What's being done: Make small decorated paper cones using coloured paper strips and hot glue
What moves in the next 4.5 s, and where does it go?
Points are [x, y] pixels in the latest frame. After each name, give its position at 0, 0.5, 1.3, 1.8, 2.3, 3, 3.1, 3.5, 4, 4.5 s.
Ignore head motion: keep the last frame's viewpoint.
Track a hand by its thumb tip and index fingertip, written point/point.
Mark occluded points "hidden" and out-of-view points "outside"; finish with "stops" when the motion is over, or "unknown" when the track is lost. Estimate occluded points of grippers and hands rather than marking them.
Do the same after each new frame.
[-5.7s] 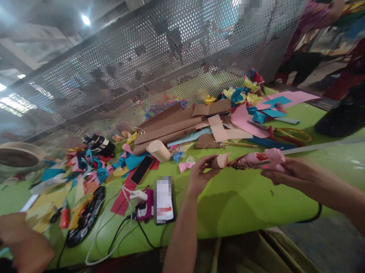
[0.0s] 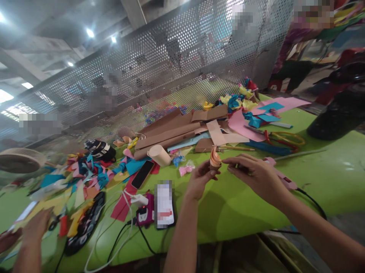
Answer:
right hand: [230, 166]/[220, 163] [229, 166]/[221, 164] [228, 166]/[220, 162] [228, 166]/[219, 163] [228, 165]/[221, 164] [226, 167]/[224, 171] [226, 167]/[221, 168] [226, 167]/[221, 167] [225, 169]/[218, 169] [223, 173]/[218, 173]

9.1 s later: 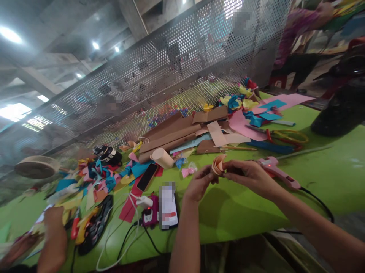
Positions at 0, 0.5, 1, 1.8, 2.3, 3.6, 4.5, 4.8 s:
right hand: [222, 174]/[219, 175] [230, 171]/[224, 172] [228, 171]/[221, 171] [227, 172]/[219, 174] [227, 174]/[216, 172] [226, 171]/[221, 173] [224, 175]/[226, 180] [227, 172]/[224, 172]

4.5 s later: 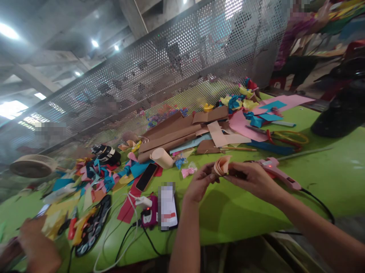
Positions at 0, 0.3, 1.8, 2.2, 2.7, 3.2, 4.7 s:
brown paper cone with peach swirl top: [220, 168] [221, 169] [219, 168] [219, 167] [215, 165] [206, 160] [218, 166]
left hand: [217, 176]/[218, 165] [219, 176]/[221, 166] [217, 175]/[218, 166] [216, 174]/[217, 166] [214, 174]/[215, 164] [210, 172]/[208, 163] [212, 171]/[215, 164]
right hand: [225, 176]/[227, 180] [229, 173]/[225, 172] [230, 170]/[226, 174] [229, 170]/[222, 171] [228, 168]/[223, 166] [210, 169]/[209, 163] [222, 160]/[220, 153]

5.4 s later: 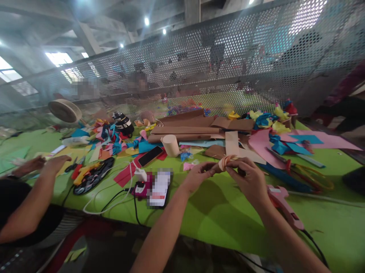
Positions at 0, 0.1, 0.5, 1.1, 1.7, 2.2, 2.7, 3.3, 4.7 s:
brown paper cone with peach swirl top: [223, 165] [223, 165] [221, 164] [213, 160] [220, 163] [219, 163] [219, 165] [215, 180] [215, 180]
small clear bag of pink decorations: [190, 165] [190, 165] [190, 165] [190, 165] [190, 165] [190, 165] [196, 167] [196, 157] [207, 160]
left hand: [218, 172]/[220, 165] [218, 171]/[220, 166] [217, 171]/[219, 167] [214, 170]/[211, 162] [220, 174]/[215, 166] [224, 176]/[216, 170] [195, 167]/[195, 160] [197, 160]/[197, 153] [208, 166]/[203, 153]
right hand: [227, 167]/[225, 167] [227, 167]/[225, 168] [226, 166]/[225, 169] [223, 167]/[222, 165] [218, 171]/[220, 167] [218, 171]/[221, 170] [218, 172]/[218, 172] [220, 170]/[221, 170] [209, 162]/[214, 167]

